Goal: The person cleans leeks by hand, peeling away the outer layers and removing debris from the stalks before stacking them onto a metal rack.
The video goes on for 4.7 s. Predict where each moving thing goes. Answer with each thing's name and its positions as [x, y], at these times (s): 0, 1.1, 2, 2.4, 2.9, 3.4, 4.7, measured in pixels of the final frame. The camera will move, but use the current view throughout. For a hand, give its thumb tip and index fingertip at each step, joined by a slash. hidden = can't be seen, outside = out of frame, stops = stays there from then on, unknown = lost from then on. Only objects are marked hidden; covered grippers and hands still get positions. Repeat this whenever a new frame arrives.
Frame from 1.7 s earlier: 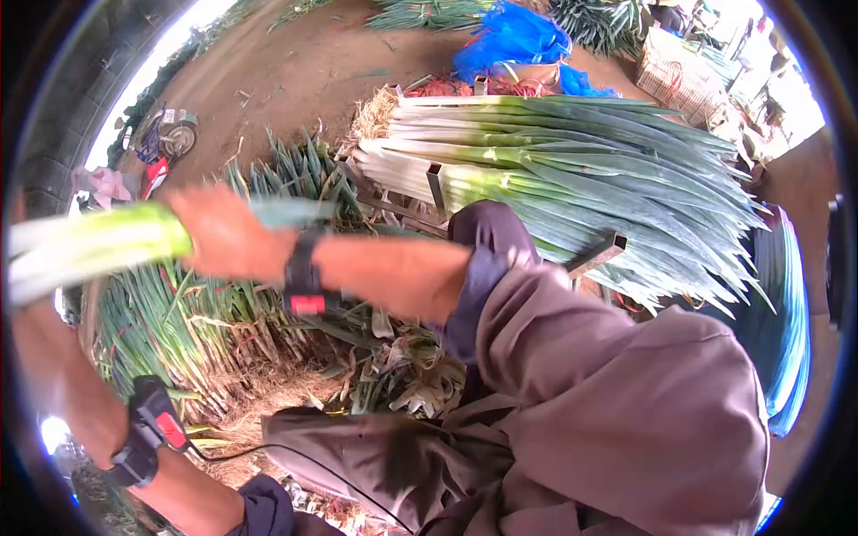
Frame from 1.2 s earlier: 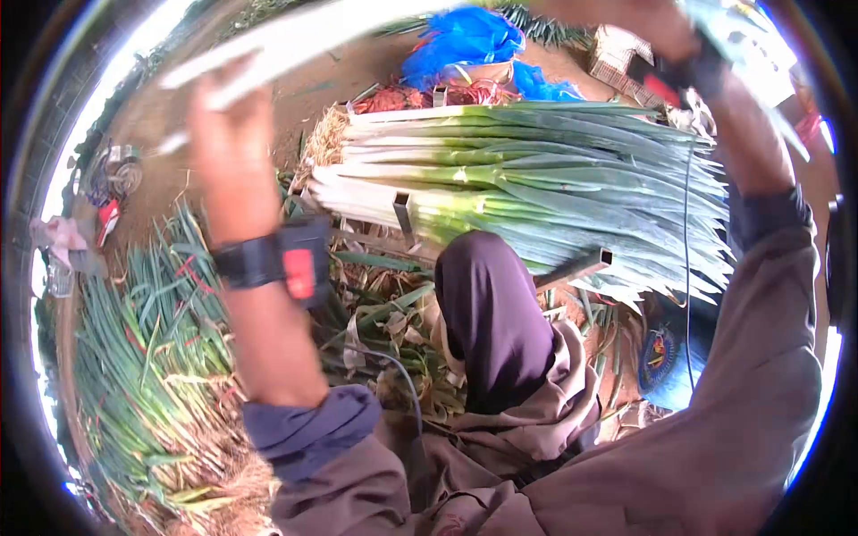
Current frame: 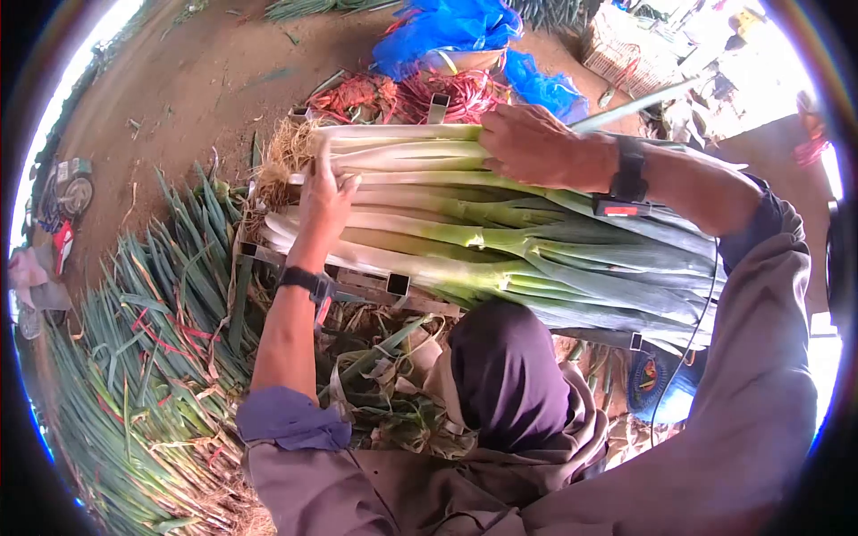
bunch of peeled leeks: [476, 139] [504, 147] [468, 146] [468, 146] hidden hidden hidden
leek: hidden hidden hidden hidden [189, 433] [214, 439] [200, 530]
left hand: [356, 181]/[329, 139] [360, 172]/[347, 145] [342, 191]/[327, 161] [206, 428]/[212, 403] outside/[188, 531] outside outside
right hand: [481, 163]/[480, 141] [527, 189]/[524, 137] [627, 219]/[642, 184] [497, 476]/[442, 413] [217, 462]/[231, 454] [243, 465]/[252, 454] outside/[216, 535]

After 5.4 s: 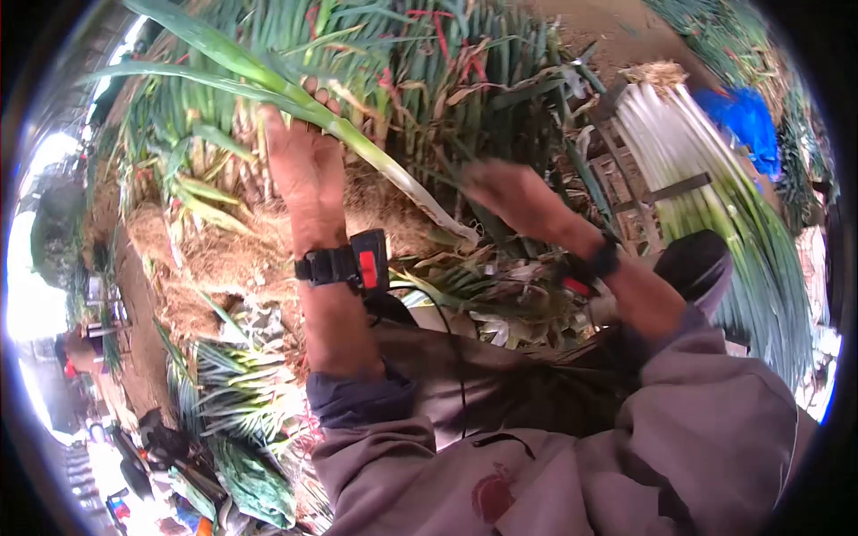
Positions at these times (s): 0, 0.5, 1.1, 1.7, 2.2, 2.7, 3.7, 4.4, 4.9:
leek: [319, 117] [371, 100] [351, 111] [276, 146] [356, 120] [336, 122] [345, 125] [293, 145] [248, 219]
left hand: [269, 103]/[287, 81] [354, 83]/[359, 70] [336, 86]/[334, 64] [248, 132]/[246, 121] [355, 113]/[341, 90] [329, 105]/[312, 99] [357, 108]/[326, 100] [283, 123]/[280, 121] [247, 202]/[242, 192]
right hand: [472, 195]/[467, 176] [379, 121]/[384, 93] [355, 117]/[370, 99] [508, 252]/[506, 243] [401, 155]/[405, 138] [416, 190]/[415, 175] [404, 191]/[397, 182] [523, 287]/[527, 276] [444, 269]/[448, 256]

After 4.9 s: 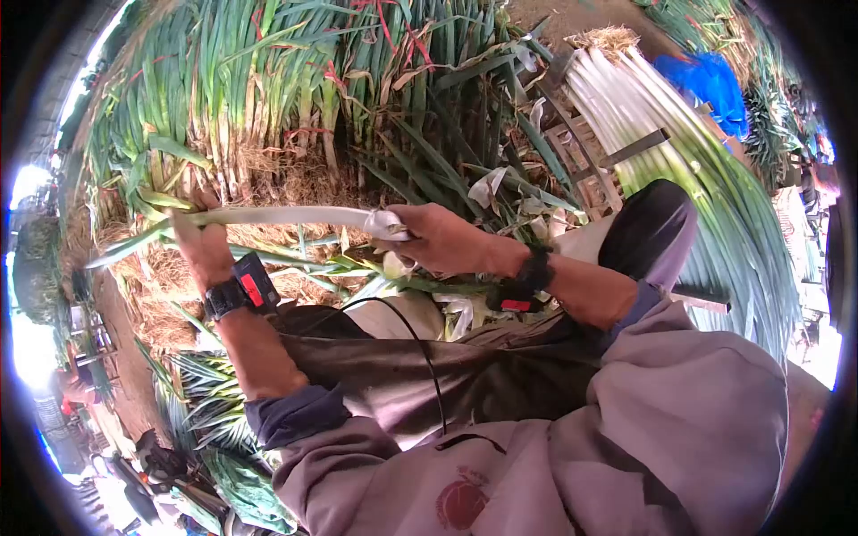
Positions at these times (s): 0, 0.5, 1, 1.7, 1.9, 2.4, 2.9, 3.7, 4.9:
leek: [194, 220] [172, 221] [197, 200] [213, 173] [211, 170] [241, 141] [260, 137] [271, 137] [235, 150]
leek: hidden hidden [414, 99] [414, 99] [413, 100] [468, 57] [369, 111] [301, 134] [265, 143]
left hand: [197, 205]/[193, 196] [150, 205]/[160, 204] [181, 177]/[186, 166] [217, 139]/[223, 134] [215, 138]/[222, 132] [248, 102]/[247, 102] [275, 102]/[277, 107] [273, 101]/[267, 93] [233, 116]/[228, 111]
right hand: [381, 246]/[386, 233] [450, 176]/[473, 187] [458, 289]/[453, 280] [402, 170]/[419, 171] [407, 151]/[419, 159] [467, 75]/[464, 89] [395, 143]/[393, 145] [365, 136]/[363, 136] [376, 173]/[382, 159]

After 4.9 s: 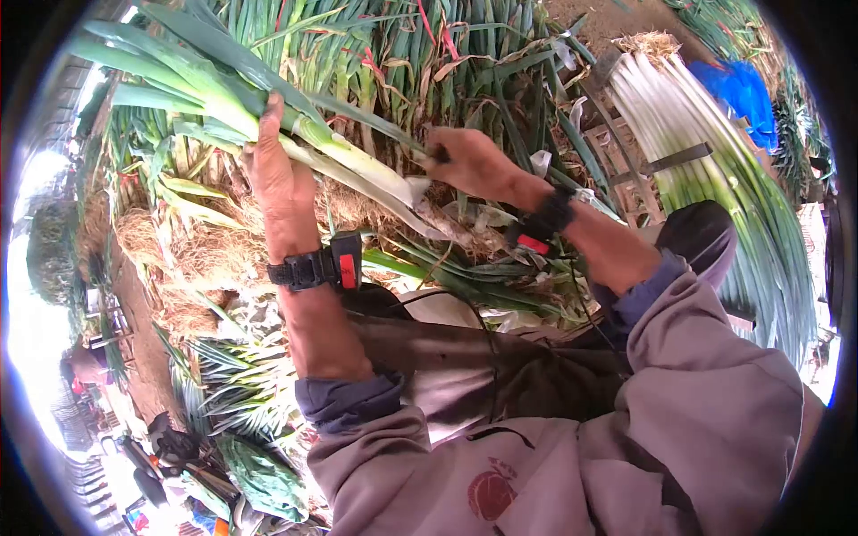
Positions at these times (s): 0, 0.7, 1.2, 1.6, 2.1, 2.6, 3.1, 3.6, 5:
leek: [275, 138] [334, 118] [229, 163] [217, 190] [237, 210] [218, 194] [205, 203] [251, 186] [238, 162]
leek: [311, 131] [379, 114] [254, 142] [244, 167] [250, 211] [240, 185] [224, 191] [257, 185] [237, 145]
left hand: [274, 101]/[267, 95] [341, 75]/[338, 61] [216, 130]/[214, 120] [201, 155]/[205, 149] [241, 189]/[225, 174] [232, 183]/[214, 163] [233, 199]/[195, 170] [262, 196]/[242, 171] [215, 144]/[223, 135]
right hand: [428, 170]/[434, 154] [391, 120]/[389, 102] [509, 210]/[510, 191] [452, 204]/[444, 159] [458, 244]/[469, 248] [624, 124]/[609, 123] [424, 200]/[416, 178] [517, 317]/[508, 304] [533, 184]/[521, 161]

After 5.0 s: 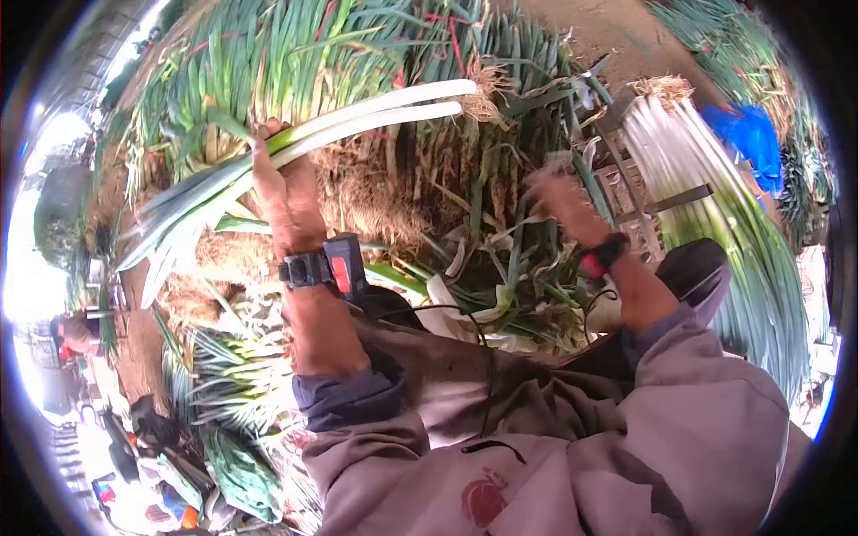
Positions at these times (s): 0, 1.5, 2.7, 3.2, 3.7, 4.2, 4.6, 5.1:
leek: hidden hidden hidden hidden [510, 149] [634, 51] [431, 135] [386, 132]
left hand: [256, 136]/[265, 130] [547, 104]/[553, 110] [518, 112]/[526, 112] [408, 99]/[419, 95] [390, 100]/[402, 96] [436, 94]/[441, 94] [404, 93]/[427, 90] [355, 89]/[358, 83]

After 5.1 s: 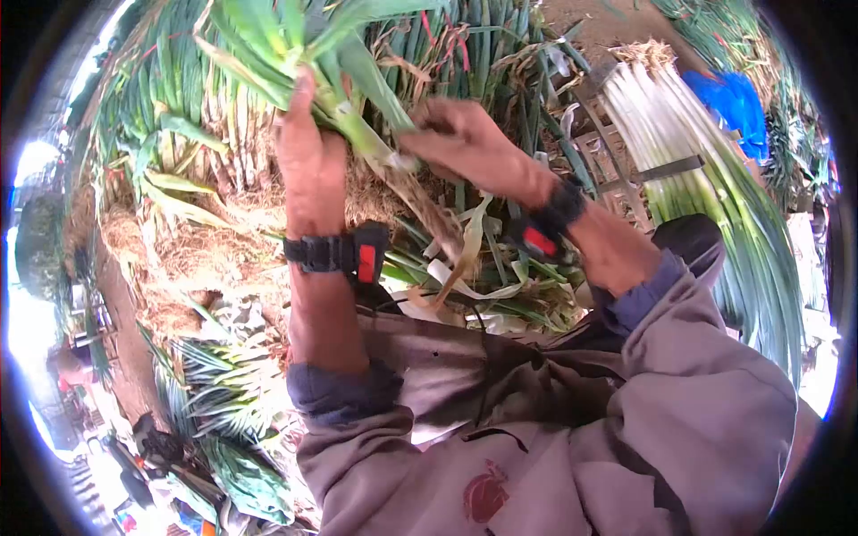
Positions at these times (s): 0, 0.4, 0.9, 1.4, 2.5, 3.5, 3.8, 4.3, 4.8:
leek: [342, 118] [365, 116] [394, 113] [323, 110] [388, 100] [255, 126] [225, 137] [238, 192] [245, 120]
left hand: [303, 74]/[307, 66] [346, 80]/[335, 76] [355, 61]/[381, 52] [295, 73]/[299, 74] [330, 65]/[385, 47] [226, 100]/[231, 95] [195, 120]/[209, 109] [226, 169]/[226, 169] [209, 110]/[226, 106]
right hand: [409, 153]/[412, 148] [495, 234]/[496, 222] [408, 102]/[406, 93] [461, 156]/[447, 138] [397, 115]/[384, 93] [482, 257]/[482, 248] [482, 220]/[485, 196] [435, 270]/[446, 273] [479, 195]/[475, 173]

